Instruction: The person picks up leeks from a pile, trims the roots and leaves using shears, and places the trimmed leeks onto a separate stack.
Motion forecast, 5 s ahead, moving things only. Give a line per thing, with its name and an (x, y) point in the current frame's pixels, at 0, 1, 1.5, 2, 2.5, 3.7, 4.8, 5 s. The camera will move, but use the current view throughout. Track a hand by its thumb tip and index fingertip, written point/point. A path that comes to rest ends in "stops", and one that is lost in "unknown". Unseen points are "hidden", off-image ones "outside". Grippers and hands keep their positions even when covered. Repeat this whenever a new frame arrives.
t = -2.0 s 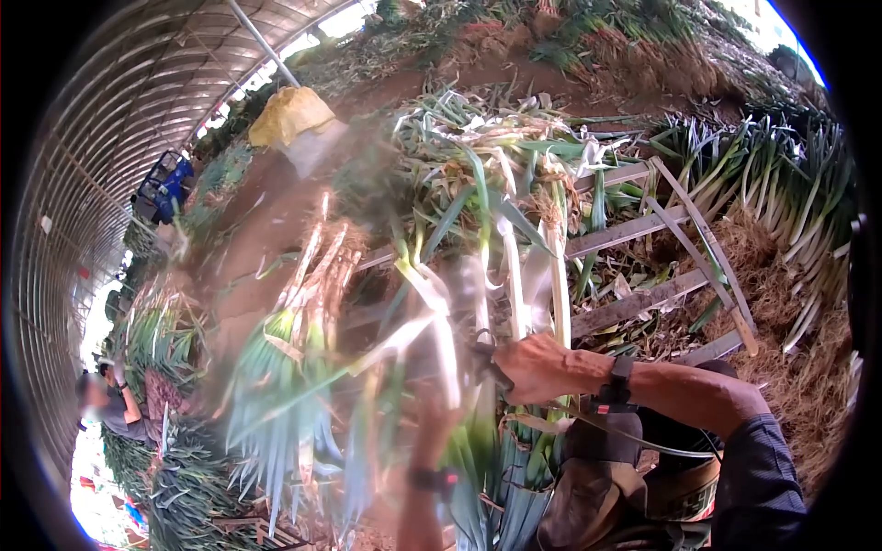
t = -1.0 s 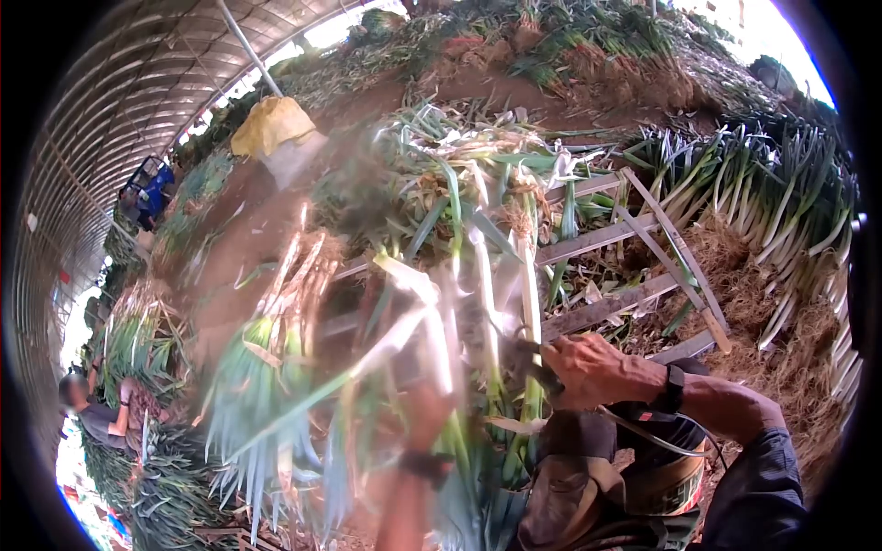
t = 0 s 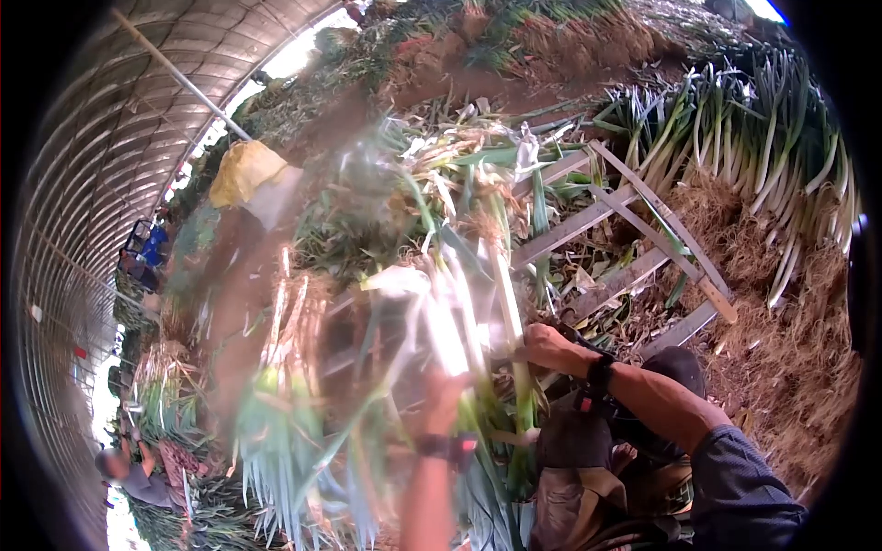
bunch of white-stemmed leeks: (458, 369) (479, 360) (474, 376) (463, 389) (433, 440) (468, 492) (492, 493) (491, 493)
handful of peeled leek skins: hidden hidden hidden hidden hidden (514, 274) (555, 353) (543, 339)
left hand: (472, 378)/(464, 366) (475, 390)/(472, 390) (489, 411)/(484, 395) (494, 411)/(478, 393) (478, 457)/(453, 431) (493, 516)/(454, 480) (518, 513)/(486, 485) (508, 514)/(481, 487)
right hand: (509, 358)/(517, 361) (500, 377)/(486, 366) (486, 386)/(480, 382) (476, 408)/(471, 401) (471, 373)/(473, 287) (512, 245)/(498, 229) (525, 341)/(495, 315) (525, 287)/(509, 271)

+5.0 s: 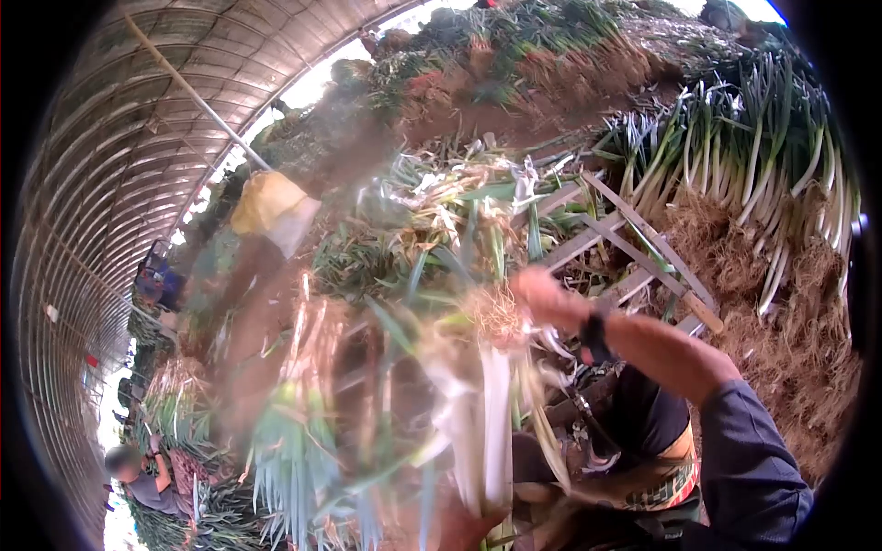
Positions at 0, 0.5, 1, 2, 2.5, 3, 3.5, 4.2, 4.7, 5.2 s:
bunch of white-stemmed leeks: (482, 489) (480, 500) (497, 495) (514, 482) (511, 489) (485, 495) (415, 508) (410, 510) (438, 520) (392, 512)
handful of peeled leek skins: (531, 351) (578, 271) (563, 378) (452, 328) (504, 214) (570, 325) (570, 327) hidden hidden hidden
left hand: (497, 508)/(474, 484) (498, 517)/(477, 495) (507, 513)/(475, 501) (530, 511)/(490, 490) (531, 517)/(480, 496) (502, 522)/(475, 495) (427, 533)/(441, 523) (443, 530)/(444, 519) (456, 534)/(457, 522) (424, 533)/(412, 519)
right hand: (514, 306)/(500, 293) (572, 215)/(561, 215) (531, 355)/(490, 321) (458, 301)/(451, 291) (529, 168)/(509, 151) (599, 313)/(596, 305) (600, 304)/(600, 299) (420, 393)/(414, 374) (453, 271)/(445, 257) (484, 417)/(479, 402)

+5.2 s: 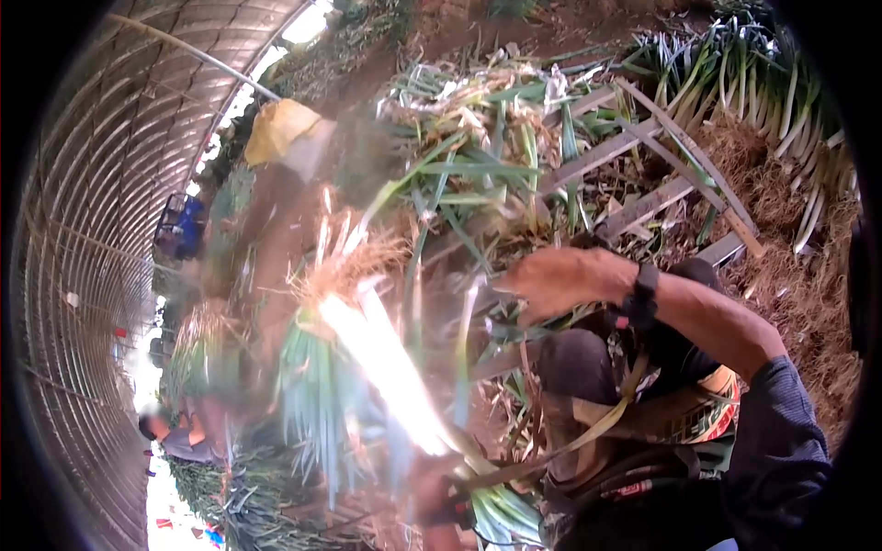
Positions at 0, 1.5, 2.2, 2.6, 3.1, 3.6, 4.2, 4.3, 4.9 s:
bunch of white-stemmed leeks: (425, 430) (389, 419) (401, 405) (397, 420) (317, 456) (268, 473) (281, 470) (272, 477) (270, 484)
left hand: (459, 453)/(445, 437) (419, 430)/(412, 416) (433, 414)/(425, 396) (423, 428)/(409, 412) (345, 459)/(340, 441) (285, 478)/(285, 456) (290, 481)/(306, 453) (282, 485)/(301, 455) (278, 490)/(281, 467)
right hand: (527, 316)/(521, 299) (465, 440)/(459, 421) (412, 429)/(408, 431) (347, 64)/(346, 58) (487, 435)/(435, 412) (480, 425)/(458, 427) (475, 429)/(474, 427) (488, 416)/(500, 413) (471, 120)/(463, 111)

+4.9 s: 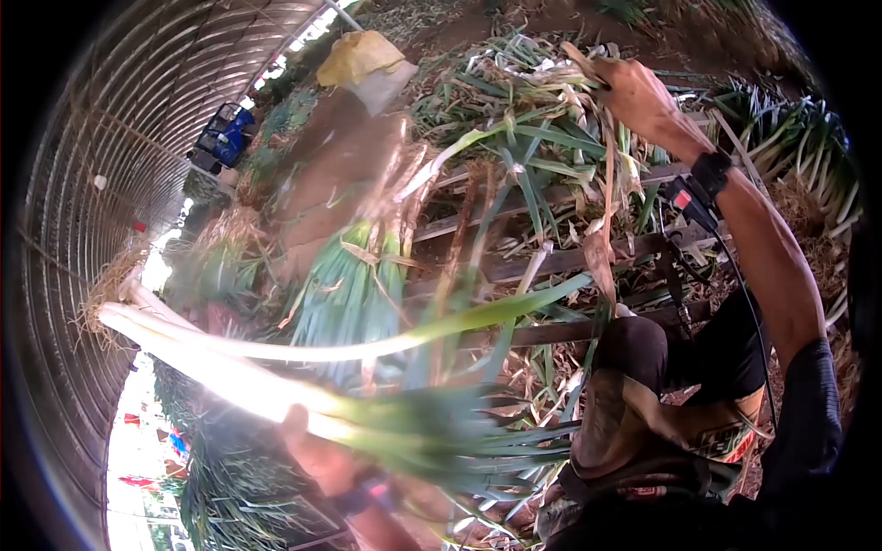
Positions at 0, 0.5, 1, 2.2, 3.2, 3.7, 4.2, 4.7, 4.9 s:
bunch of white-stemmed leeks: (283, 399) (234, 403) (178, 378) (714, 329) (699, 333) (683, 331) (693, 335) (679, 341) (682, 344)
dry brown leek leaf: (606, 193) (652, 202) hidden hidden hidden hidden hidden hidden hidden
left hand: (291, 408)/(300, 383) (233, 399)/(242, 386) (199, 373)/(177, 357) (745, 348)/(753, 322) (681, 288)/(682, 285) (375, 247)/(368, 247) (626, 280)/(626, 269) (342, 279)/(338, 263) (379, 350)/(376, 355)
right hand: (609, 88)/(602, 77) (714, 126)/(709, 110) (704, 182)/(697, 151) (775, 382)/(772, 313) (777, 366)/(783, 324) stops

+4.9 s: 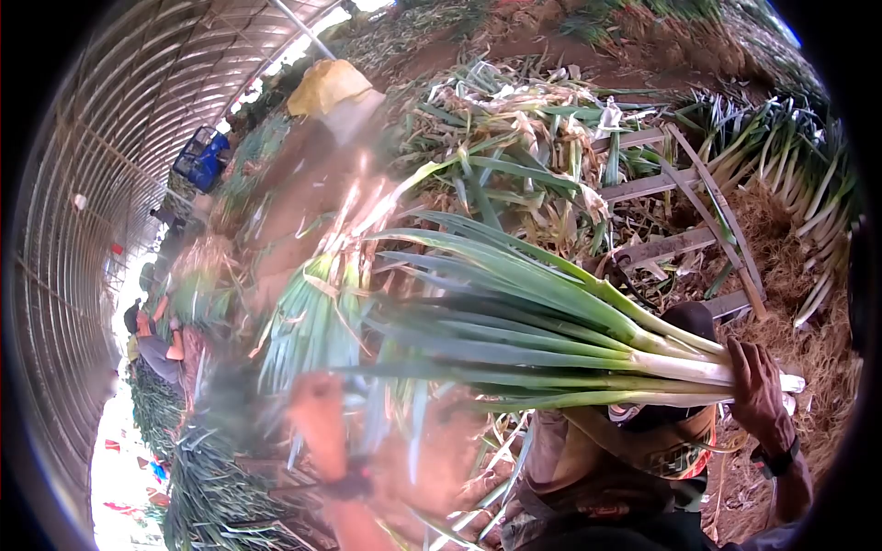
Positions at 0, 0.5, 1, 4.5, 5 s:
left hand: (330, 379)/(328, 384) (509, 433)/(503, 418) (520, 438)/(519, 420) unknown

